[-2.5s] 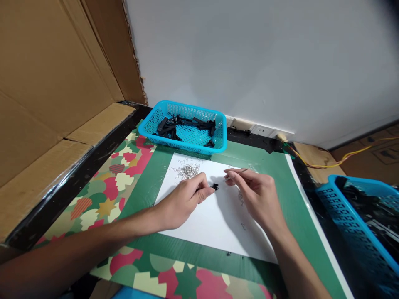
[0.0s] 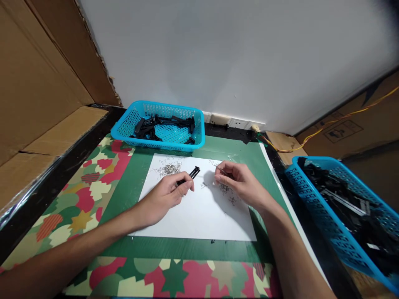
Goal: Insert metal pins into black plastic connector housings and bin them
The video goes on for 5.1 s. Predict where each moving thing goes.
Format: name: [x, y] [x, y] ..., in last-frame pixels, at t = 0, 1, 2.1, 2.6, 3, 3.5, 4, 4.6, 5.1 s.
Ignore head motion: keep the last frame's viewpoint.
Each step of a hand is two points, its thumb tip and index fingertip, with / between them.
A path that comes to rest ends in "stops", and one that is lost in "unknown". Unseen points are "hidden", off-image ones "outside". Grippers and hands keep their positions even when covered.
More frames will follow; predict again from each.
thin metal rod tool: [216, 167] [212, 178] [202, 180] [196, 197] [197, 200] [198, 201] [191, 204] [187, 201] [199, 194]
left hand: [195, 182]/[192, 191] [194, 182]/[193, 190] [187, 177]/[186, 179] [184, 193]/[184, 190] [183, 190]/[176, 188] [181, 185]/[164, 194] [178, 187]/[167, 200] [173, 190]/[168, 199] [193, 198]/[172, 198]
right hand: [213, 174]/[217, 179] [209, 182]/[208, 184] [198, 182]/[195, 184] [196, 190]/[188, 190] [191, 192]/[186, 194] [193, 193]/[188, 194] [191, 195]/[183, 197] [193, 192]/[182, 194] [203, 184]/[193, 178]

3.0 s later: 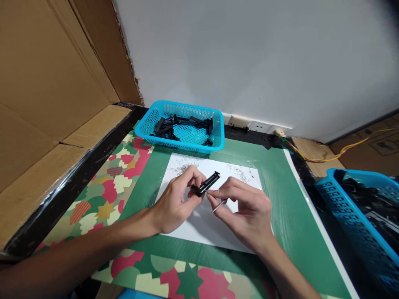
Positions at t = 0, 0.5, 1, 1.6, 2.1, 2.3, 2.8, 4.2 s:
black plastic connector housing: [207, 184] [202, 178] [204, 182] [204, 182] [207, 184] [212, 191] [217, 185] [211, 199]
thin metal rod tool: [219, 206] [220, 207] [212, 210] [208, 206] [221, 200] [219, 206] [222, 200] [224, 182]
left hand: [202, 193]/[196, 190] [201, 188]/[184, 195] [197, 190]/[187, 202] [191, 191]/[187, 201] [212, 202]/[191, 201] [224, 221]/[194, 204] [212, 194]/[210, 185] [209, 201]/[211, 203]
right hand: [212, 197]/[208, 198] [214, 198]/[210, 199] [212, 200]/[205, 201] [214, 197]/[203, 198] [224, 189]/[215, 182] [233, 192]/[213, 193] [231, 192]/[216, 188] [212, 188]/[212, 197]

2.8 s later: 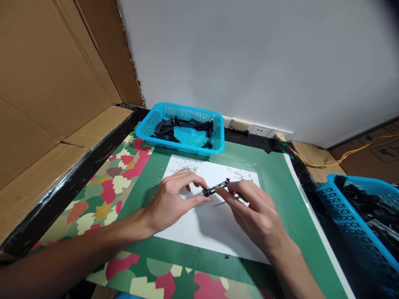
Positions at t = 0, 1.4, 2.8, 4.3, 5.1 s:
black plastic connector housing: [216, 188] [209, 202] [232, 192] hidden hidden
black plastic connector housing: hidden hidden hidden [208, 134] [207, 172]
thin metal rod tool: [220, 203] [222, 185] [245, 200] [232, 187] [232, 190]
left hand: [211, 197]/[208, 188] [207, 204]/[209, 206] [211, 190]/[212, 172] [214, 139]/[212, 134] [206, 170]/[206, 162]
right hand: [229, 195]/[214, 192] [211, 191]/[210, 201] [246, 194]/[237, 195] [232, 197]/[228, 195] [235, 195]/[228, 198]

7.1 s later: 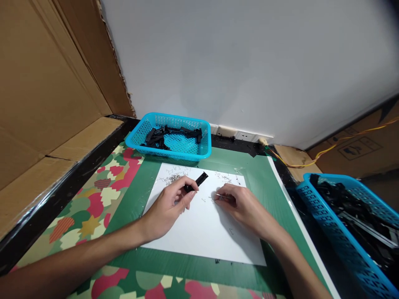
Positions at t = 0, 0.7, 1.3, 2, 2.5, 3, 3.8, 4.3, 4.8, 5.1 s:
thin metal rod tool: [220, 195] [222, 192] [219, 190] [218, 190] hidden hidden hidden [216, 207] [211, 211] [210, 214]
left hand: [197, 192]/[198, 192] [197, 192]/[203, 196] [197, 192]/[204, 196] [195, 191]/[202, 197] [201, 199]/[204, 202] [199, 196]/[197, 204] [196, 195]/[193, 204] [197, 197]/[196, 188] [200, 201]/[203, 177] [199, 201]/[205, 183]
right hand: [221, 199]/[216, 202] [219, 192]/[218, 196] [220, 193]/[214, 194] [218, 190]/[215, 193] [203, 194]/[205, 203] [198, 193]/[200, 200] [204, 201]/[194, 200] [211, 199]/[206, 197] [210, 201]/[204, 201] [209, 202]/[202, 201]

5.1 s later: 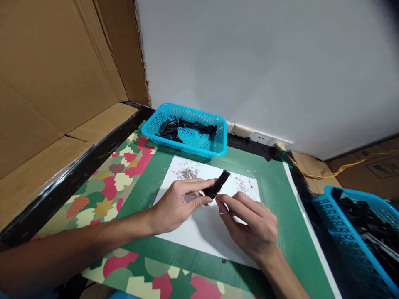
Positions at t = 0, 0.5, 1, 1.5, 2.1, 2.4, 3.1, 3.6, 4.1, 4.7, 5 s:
black plastic connector housing: [218, 185] [216, 186] [216, 187] [217, 187] [220, 187] [223, 192] [218, 193] [214, 197] stops
thin metal rod tool: [224, 213] [224, 212] [224, 212] [224, 214] [228, 213] [229, 213] hidden hidden [227, 186] [231, 184] [226, 186]
left hand: [214, 199]/[221, 182] [214, 199]/[216, 181] [213, 200]/[217, 183] [213, 201]/[217, 185] [216, 197]/[221, 192] [213, 200]/[222, 194] [210, 201]/[212, 198] [207, 201]/[210, 204] [204, 200]/[204, 205] [208, 201]/[209, 205] [207, 201]/[204, 205]
right hand: [223, 202]/[218, 200] [225, 201]/[217, 197] [227, 202]/[214, 199] [230, 203]/[215, 199] [228, 201]/[222, 194] [236, 200]/[222, 198] [236, 191]/[227, 184] [223, 189]/[229, 192] [216, 189]/[225, 188] [222, 185]/[228, 186] [217, 189]/[223, 187]

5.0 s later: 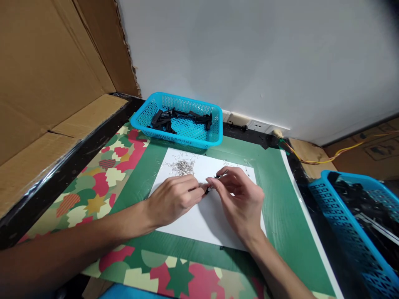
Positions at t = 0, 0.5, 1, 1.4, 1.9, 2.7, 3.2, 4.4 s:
black plastic connector housing: [207, 189] [206, 189] [207, 187] [198, 162] [200, 167] [204, 172] [205, 168] [203, 165]
thin metal rod tool: [221, 176] hidden hidden hidden hidden [226, 178] [221, 180] [229, 182]
left hand: [203, 192]/[200, 196] [203, 193]/[201, 197] [203, 191]/[208, 192] [195, 165]/[192, 161] [198, 171]/[197, 166] [198, 178]/[199, 176] [198, 176]/[207, 178] [194, 173]/[206, 172]
right hand: [212, 179]/[218, 177] [211, 179]/[215, 184] [217, 179]/[220, 184] [224, 181]/[220, 180] [216, 187]/[211, 189] [224, 177]/[218, 178] [225, 183]/[218, 182] [224, 180]/[223, 184]

